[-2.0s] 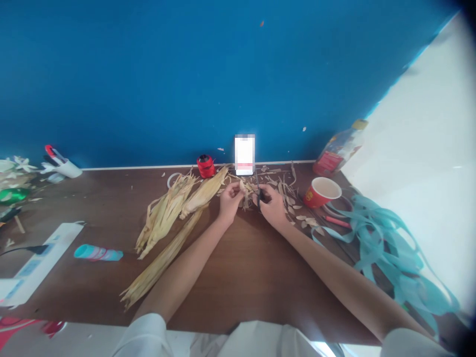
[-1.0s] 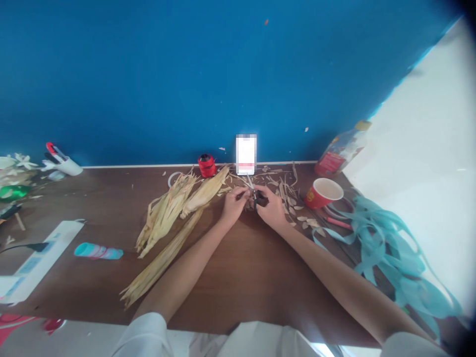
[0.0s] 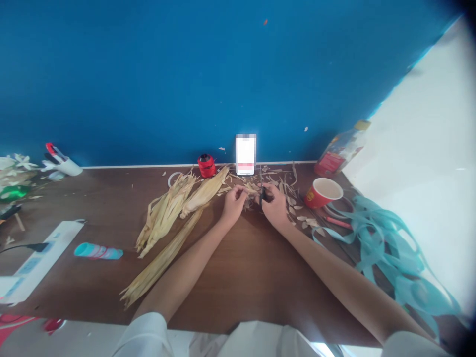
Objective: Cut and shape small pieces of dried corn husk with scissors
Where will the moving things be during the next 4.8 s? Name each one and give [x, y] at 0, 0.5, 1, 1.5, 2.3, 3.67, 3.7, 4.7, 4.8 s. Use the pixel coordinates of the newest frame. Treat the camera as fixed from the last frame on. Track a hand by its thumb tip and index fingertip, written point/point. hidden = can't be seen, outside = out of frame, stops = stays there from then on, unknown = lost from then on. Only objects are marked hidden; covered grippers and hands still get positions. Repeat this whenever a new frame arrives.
black-handled scissors: [263, 190] [265, 193] [266, 190] [263, 192] [254, 194] [250, 197] [250, 197] [253, 197] [254, 194]
small corn husk piece: [247, 189] [254, 192] [248, 190] [249, 193] [240, 187] stops
left hand: [247, 191]/[248, 193] [252, 196]/[255, 194] [248, 192]/[248, 194] [248, 196]/[247, 199] [238, 185]/[236, 188] [239, 186]/[238, 187] [239, 186]/[237, 187] [236, 184]/[235, 182] [237, 185]/[235, 183]
right hand: [258, 197]/[258, 186] [259, 195]/[259, 187] [259, 194]/[262, 183] [256, 198]/[259, 185] [253, 202]/[250, 193] [254, 204]/[246, 195] [254, 204]/[245, 195] [257, 203]/[250, 197] [257, 201]/[251, 193]

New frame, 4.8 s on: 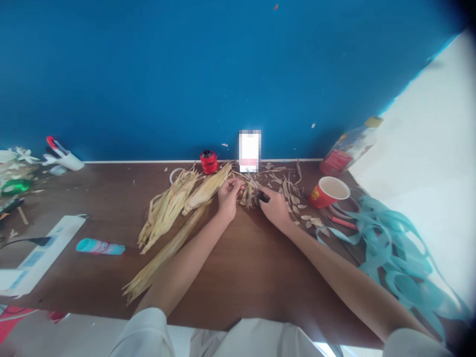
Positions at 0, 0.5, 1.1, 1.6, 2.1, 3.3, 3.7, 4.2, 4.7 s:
black-handled scissors: [257, 191] [264, 189] [267, 189] [266, 189] [257, 193] [254, 194] [254, 194] [255, 194] [258, 193]
small corn husk piece: [242, 182] [251, 185] [255, 189] [256, 189] [246, 184] stops
left hand: [241, 182]/[238, 181] [250, 188]/[243, 190] [257, 194]/[255, 187] [258, 195]/[254, 189] [246, 185]/[243, 182] [244, 184]/[241, 184] [244, 184]/[241, 183] stops
right hand: [261, 199]/[254, 191] [259, 195]/[258, 184] [261, 193]/[262, 182] [261, 193]/[262, 182] [258, 200]/[252, 191] [258, 201]/[252, 192] [258, 202]/[252, 192] [260, 201]/[252, 191] [263, 200]/[256, 193]

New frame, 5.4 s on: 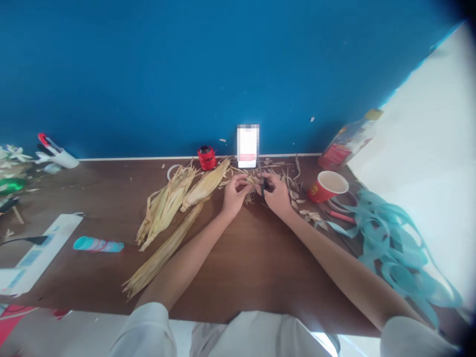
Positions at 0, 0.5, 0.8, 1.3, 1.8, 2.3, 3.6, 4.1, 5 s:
black-handled scissors: [263, 182] [266, 181] [270, 177] [263, 184] [254, 189] [253, 189] [266, 181] stops
small corn husk piece: [252, 181] [248, 180] [256, 182] [251, 182] [243, 180] [241, 179] [250, 183] stops
left hand: [252, 186]/[247, 177] [248, 181]/[250, 182] [255, 185]/[254, 189] [250, 183]/[251, 185] [243, 179]/[244, 182] [242, 179]/[242, 182] [251, 183]/[251, 189] [257, 188]/[255, 191] [252, 183]/[253, 186]
right hand: [258, 187]/[258, 176] [260, 186]/[261, 174] [262, 184]/[265, 172] [255, 190]/[256, 180] [256, 196]/[251, 187] [257, 197]/[251, 187] [259, 186]/[260, 177] [260, 185]/[261, 174] [258, 187]/[258, 177]

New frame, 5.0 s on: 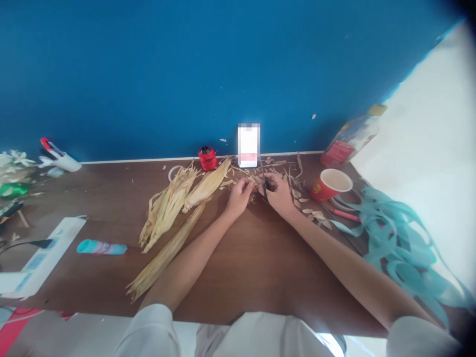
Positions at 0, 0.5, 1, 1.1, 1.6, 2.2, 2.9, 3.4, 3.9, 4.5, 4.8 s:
black-handled scissors: [266, 181] [257, 188] [253, 190] [253, 190] [254, 191] [264, 184] [266, 182] [267, 181] [256, 190] stops
small corn husk piece: [254, 181] [242, 178] [240, 178] [240, 178] [240, 179] [249, 179] [254, 181] [254, 180] [242, 179] stops
left hand: [254, 183]/[254, 186] [240, 177]/[241, 181] [242, 178]/[243, 184] [241, 178]/[243, 184] [242, 178]/[243, 184] [248, 180]/[248, 180] [255, 185]/[251, 181] [255, 184]/[252, 189] [242, 177]/[244, 182] stops
right hand: [259, 187]/[260, 177] [260, 196]/[254, 188] [260, 198]/[252, 189] [260, 198]/[253, 189] [261, 198]/[253, 190] [263, 190]/[259, 183] [258, 188]/[260, 178] [260, 187]/[261, 178] [258, 197]/[253, 188] stops

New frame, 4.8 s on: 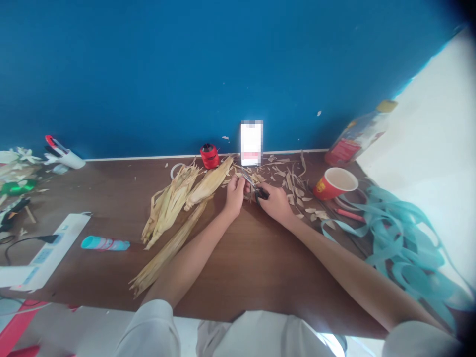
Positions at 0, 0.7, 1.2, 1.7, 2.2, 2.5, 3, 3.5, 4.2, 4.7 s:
black-handled scissors: [257, 189] [257, 189] [259, 189] [263, 187] [266, 187] [269, 179] [272, 178] [269, 180] [256, 188] [256, 189]
small corn husk piece: [242, 177] [243, 177] [244, 176] [245, 177] [247, 179] [251, 178] [261, 183] [258, 179] [243, 177] [243, 177]
left hand: [244, 177]/[245, 183] [244, 176]/[245, 183] [245, 176]/[245, 183] [247, 177]/[247, 184] [248, 179]/[248, 186] [253, 180]/[252, 187] [263, 188]/[260, 192] [259, 183]/[257, 185] [246, 177]/[245, 182] [246, 176]/[245, 183]
right hand: [261, 198]/[254, 188] [261, 196]/[252, 189] [264, 195]/[256, 192] [269, 194]/[263, 193] [274, 192]/[267, 191] [266, 186]/[263, 179] [265, 183]/[266, 169] [259, 187]/[262, 175] [261, 198]/[255, 187] [262, 198]/[254, 189]

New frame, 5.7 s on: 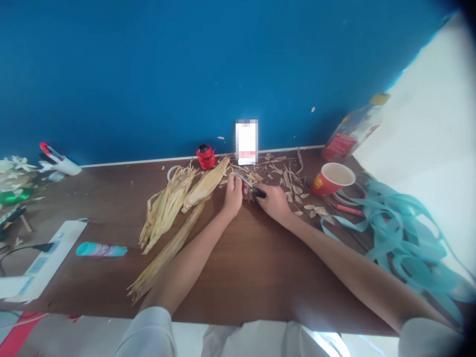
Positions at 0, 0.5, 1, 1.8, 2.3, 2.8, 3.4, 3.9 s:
black-handled scissors: [252, 188] [263, 182] [264, 180] [257, 190] [253, 194] stops
small corn husk piece: [239, 177] [245, 176] [248, 177] [250, 179] [250, 181] [255, 180] [254, 181] [259, 184]
left hand: [240, 176]/[241, 183] [248, 178]/[246, 184] [252, 181]/[247, 183] [252, 181]/[249, 181] [252, 181]/[250, 181] [256, 184]/[255, 184] [252, 182]/[254, 185] [257, 186]/[258, 186]
right hand: [259, 196]/[251, 188] [262, 188]/[257, 179] [260, 183]/[272, 168] [259, 199]/[262, 191] [262, 194]/[255, 196] [260, 184]/[257, 186] [259, 187]/[260, 195] [263, 188]/[261, 196]

